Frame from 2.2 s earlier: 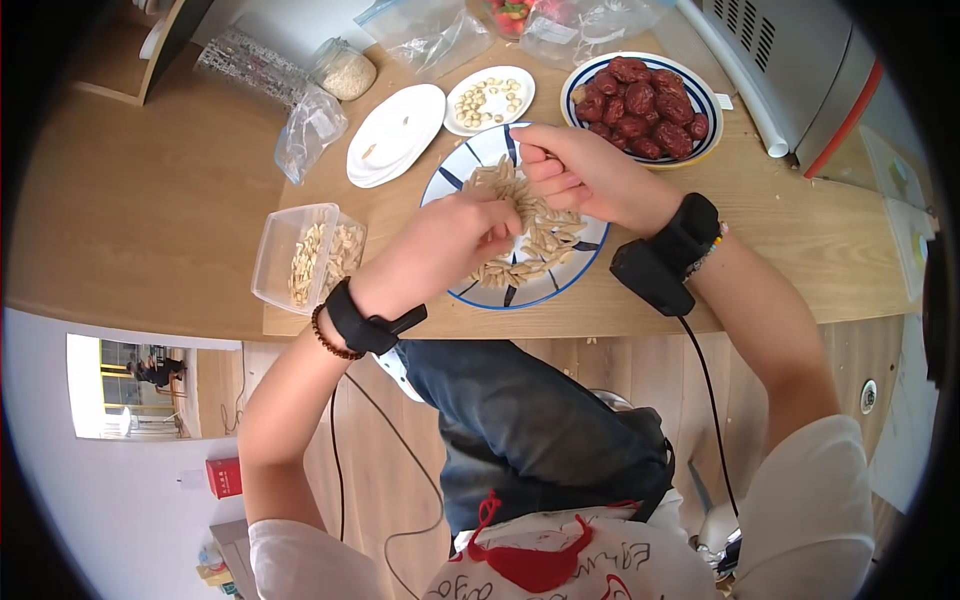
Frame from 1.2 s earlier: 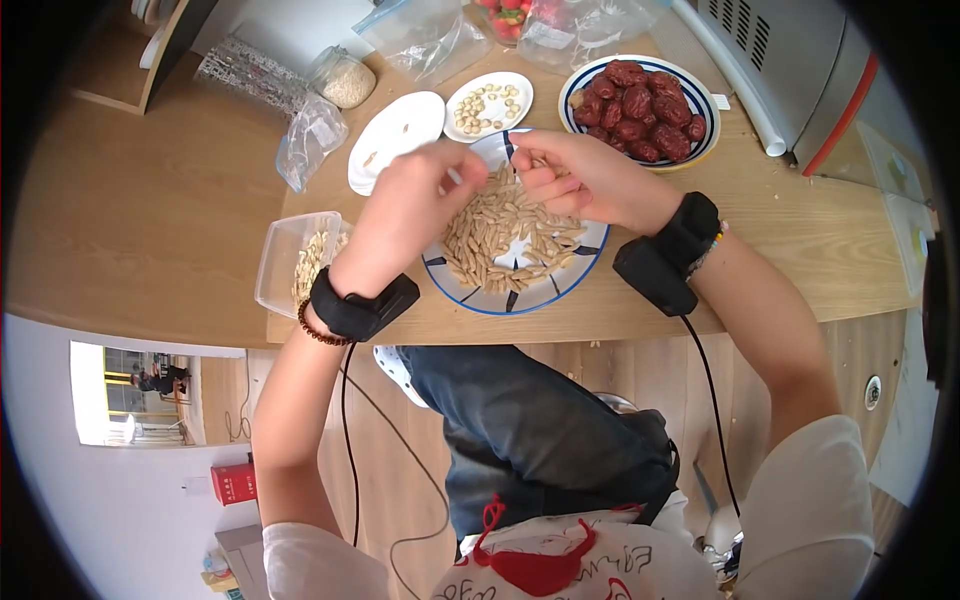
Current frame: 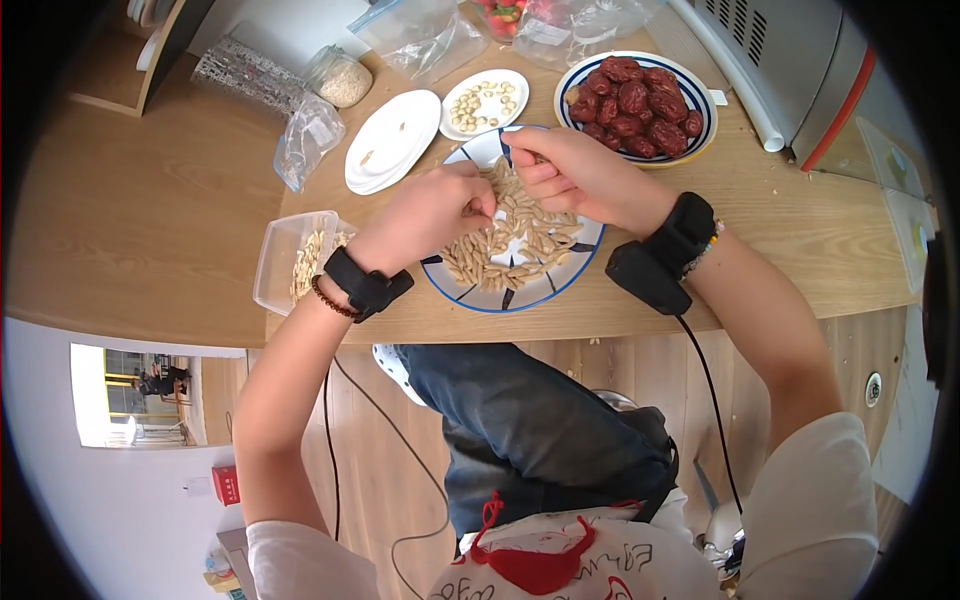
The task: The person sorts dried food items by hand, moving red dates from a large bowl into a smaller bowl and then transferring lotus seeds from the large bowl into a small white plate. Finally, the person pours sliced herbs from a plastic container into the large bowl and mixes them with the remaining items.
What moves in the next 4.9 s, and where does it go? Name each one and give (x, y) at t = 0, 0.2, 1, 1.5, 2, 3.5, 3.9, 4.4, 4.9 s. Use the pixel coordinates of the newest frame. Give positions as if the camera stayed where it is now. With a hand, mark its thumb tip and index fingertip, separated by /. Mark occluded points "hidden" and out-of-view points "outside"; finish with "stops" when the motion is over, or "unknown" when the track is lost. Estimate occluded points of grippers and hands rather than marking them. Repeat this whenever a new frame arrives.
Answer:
left hand: (482, 223)/(485, 213) (486, 220)/(485, 210) (478, 142)/(479, 135) (505, 225)/(509, 213) (511, 228)/(512, 216) (520, 233)/(526, 227) (511, 246)/(505, 239) (493, 222)/(492, 217) (531, 226)/(528, 216)

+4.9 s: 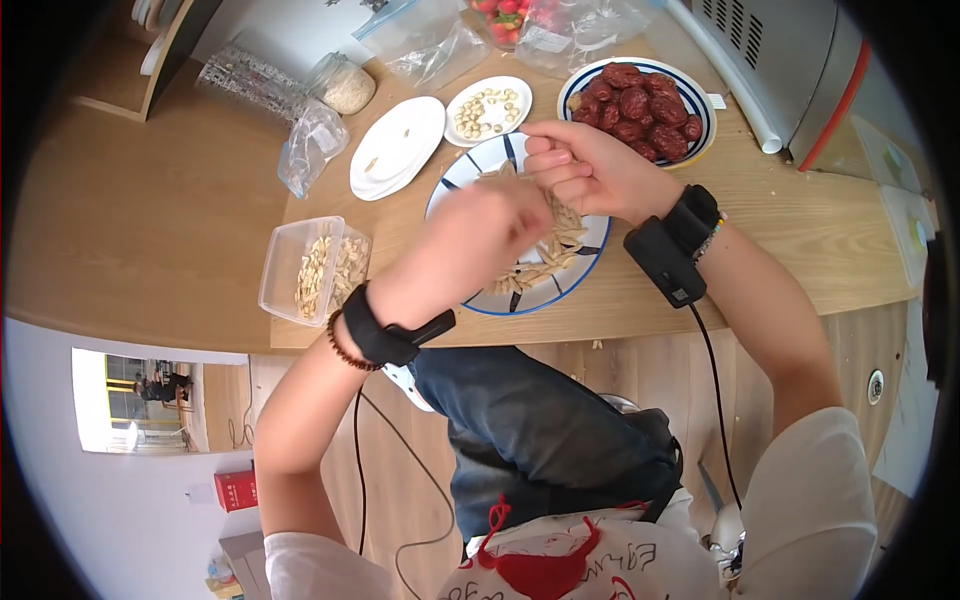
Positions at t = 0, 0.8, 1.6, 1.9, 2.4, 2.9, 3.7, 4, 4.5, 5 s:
left hand: (538, 230)/(534, 220) (547, 258)/(551, 251) (497, 199)/(496, 190) (526, 197)/(534, 179) (548, 256)/(557, 243) (557, 257)/(556, 250) (513, 251)/(519, 234) (527, 159)/(521, 140) (541, 236)/(546, 225) (544, 235)/(537, 232)
right hand: (530, 130)/(546, 146) (524, 140)/(542, 158) (520, 145)/(539, 168) (525, 139)/(530, 165) (524, 139)/(538, 161) (526, 137)/(539, 159) (526, 135)/(537, 160) (517, 142)/(523, 171) (528, 130)/(557, 149) (525, 133)/(556, 154)

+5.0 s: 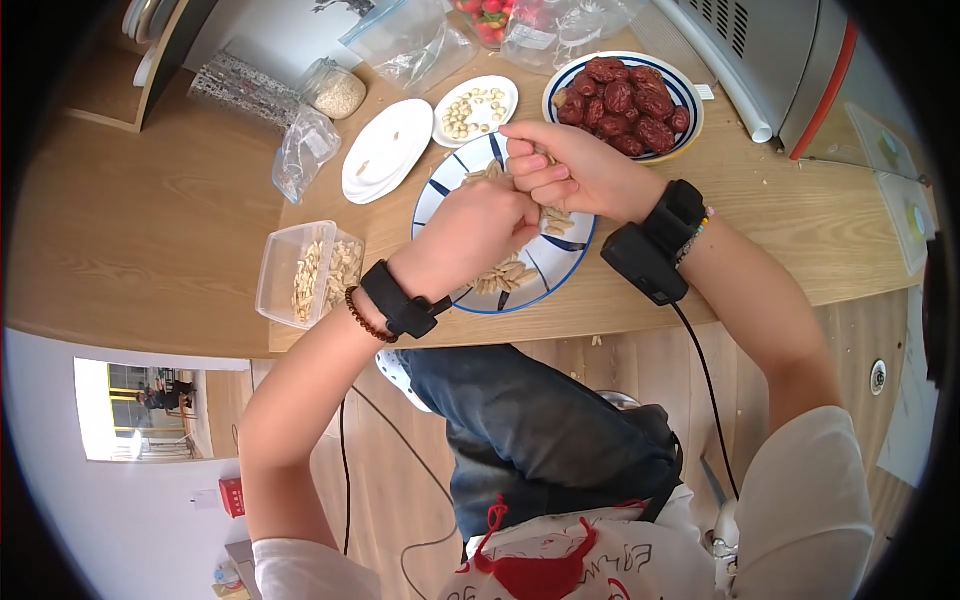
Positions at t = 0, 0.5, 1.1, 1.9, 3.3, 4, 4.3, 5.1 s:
handful of pale herb slices: hidden hidden (539, 154) hidden (284, 252) (274, 276) hidden hidden
left hand: (530, 233)/(524, 230) (524, 229)/(514, 231) (471, 170)/(460, 166) (451, 149)/(506, 152) (264, 238)/(281, 217) (260, 261)/(276, 255) (252, 261)/(278, 248) (418, 283)/(431, 276)
right hand: (507, 131)/(538, 150) (507, 130)/(542, 150) (506, 129)/(527, 153) (510, 99)/(542, 141) (504, 112)/(497, 154) (503, 118)/(503, 157) unknown

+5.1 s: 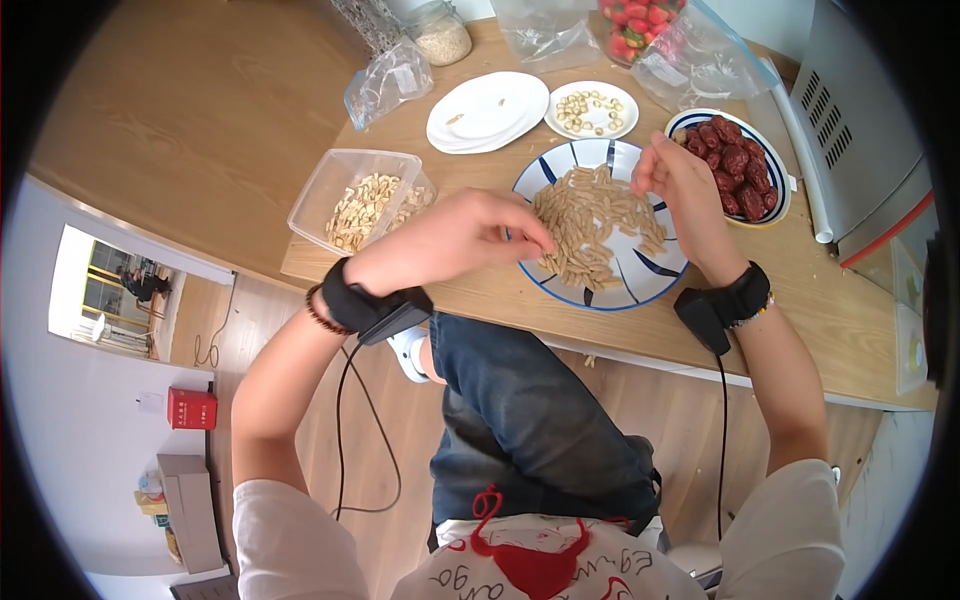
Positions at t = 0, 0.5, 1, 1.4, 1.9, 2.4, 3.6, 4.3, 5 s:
left hand: (532, 253)/(545, 250) (529, 285)/(546, 271) (501, 243)/(502, 231) (349, 190)/(347, 187) (585, 280)/(570, 215) (586, 205)/(584, 183) (554, 236)/(570, 249) (585, 224)/(608, 198) (584, 236)/(607, 227)

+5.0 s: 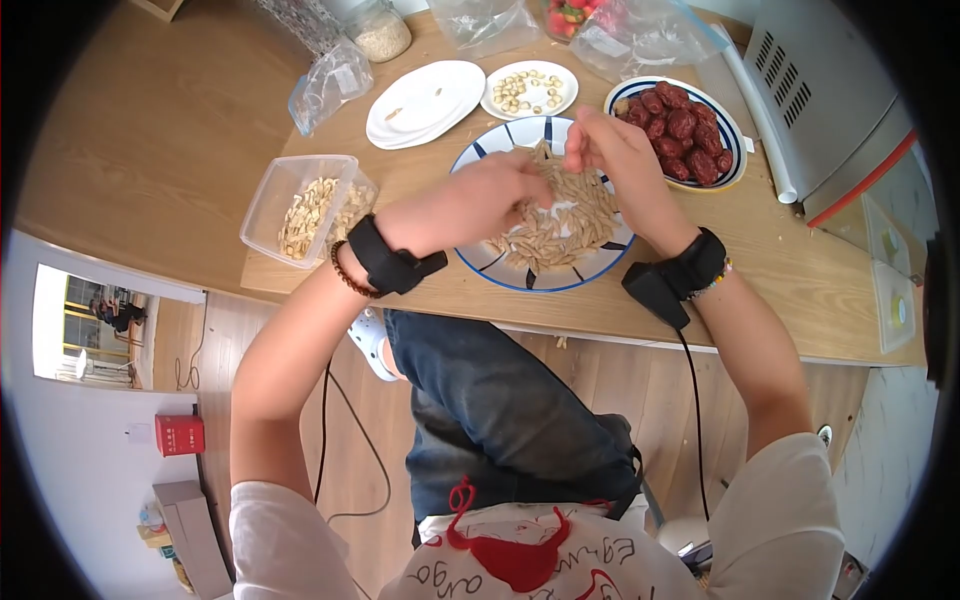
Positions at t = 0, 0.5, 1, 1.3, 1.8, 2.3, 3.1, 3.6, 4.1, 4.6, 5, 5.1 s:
large white bowl with blue stripes: (542, 202) (542, 202) (542, 202) (542, 202) (542, 202) (533, 197) (467, 47) (446, 54) (418, 41) (380, 46) (442, 38) (489, 100)
pile of beige oblong dried roots: (555, 213) (555, 213) (555, 213) (555, 213) (555, 213) (550, 195) (490, 58) (444, 86) (433, 88) (419, 103) stops
left hand: (522, 218)/(546, 207) (495, 128)/(516, 127) (432, 98)/(434, 109) (426, 101)/(422, 122) (416, 102)/(413, 123) (412, 103)/(412, 121) (412, 100)/(443, 108) (413, 109)/(445, 97) (411, 106)/(436, 98) (423, 101)/(449, 96) (383, 101)/(397, 111) (395, 100)/(407, 114)
right hand: (583, 112)/(572, 150) (583, 112)/(569, 149) (586, 109)/(571, 146) (572, 135)/(566, 149) (621, 204)/(639, 191) (597, 207)/(600, 202) (529, 8)/(536, 16) (489, 6)/(503, 19) outside outside outside (577, 80)/(584, 94)

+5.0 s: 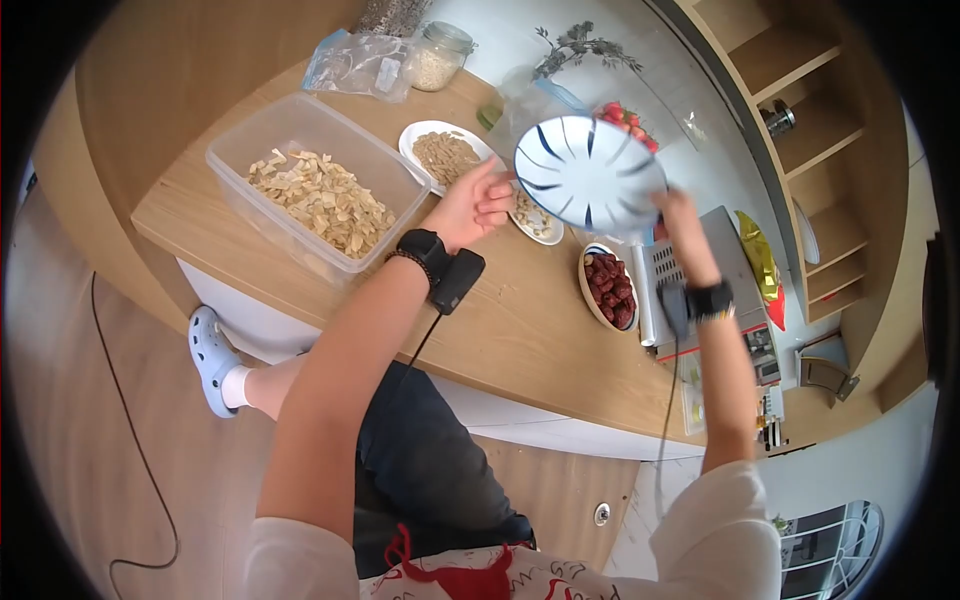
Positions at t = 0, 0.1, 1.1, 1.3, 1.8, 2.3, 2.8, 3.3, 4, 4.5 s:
large white bowl with blue stripes: (590, 175) (581, 234) (538, 295) stops
left hand: (503, 165)/(510, 183) (512, 172)/(513, 191) (513, 196)/(527, 204) (516, 198)/(526, 202) (511, 182)/(484, 201) (503, 173)/(481, 195) (510, 201)/(500, 200) (506, 194)/(489, 203) (499, 188)/(479, 196) (493, 187)/(473, 196)
right hand: (648, 193)/(643, 201) (633, 260)/(627, 266) (583, 314)/(577, 312) (617, 306)/(616, 310) (693, 354)/(682, 376) (672, 293)/(659, 311) (670, 308)/(653, 322) (670, 305)/(654, 319) stops

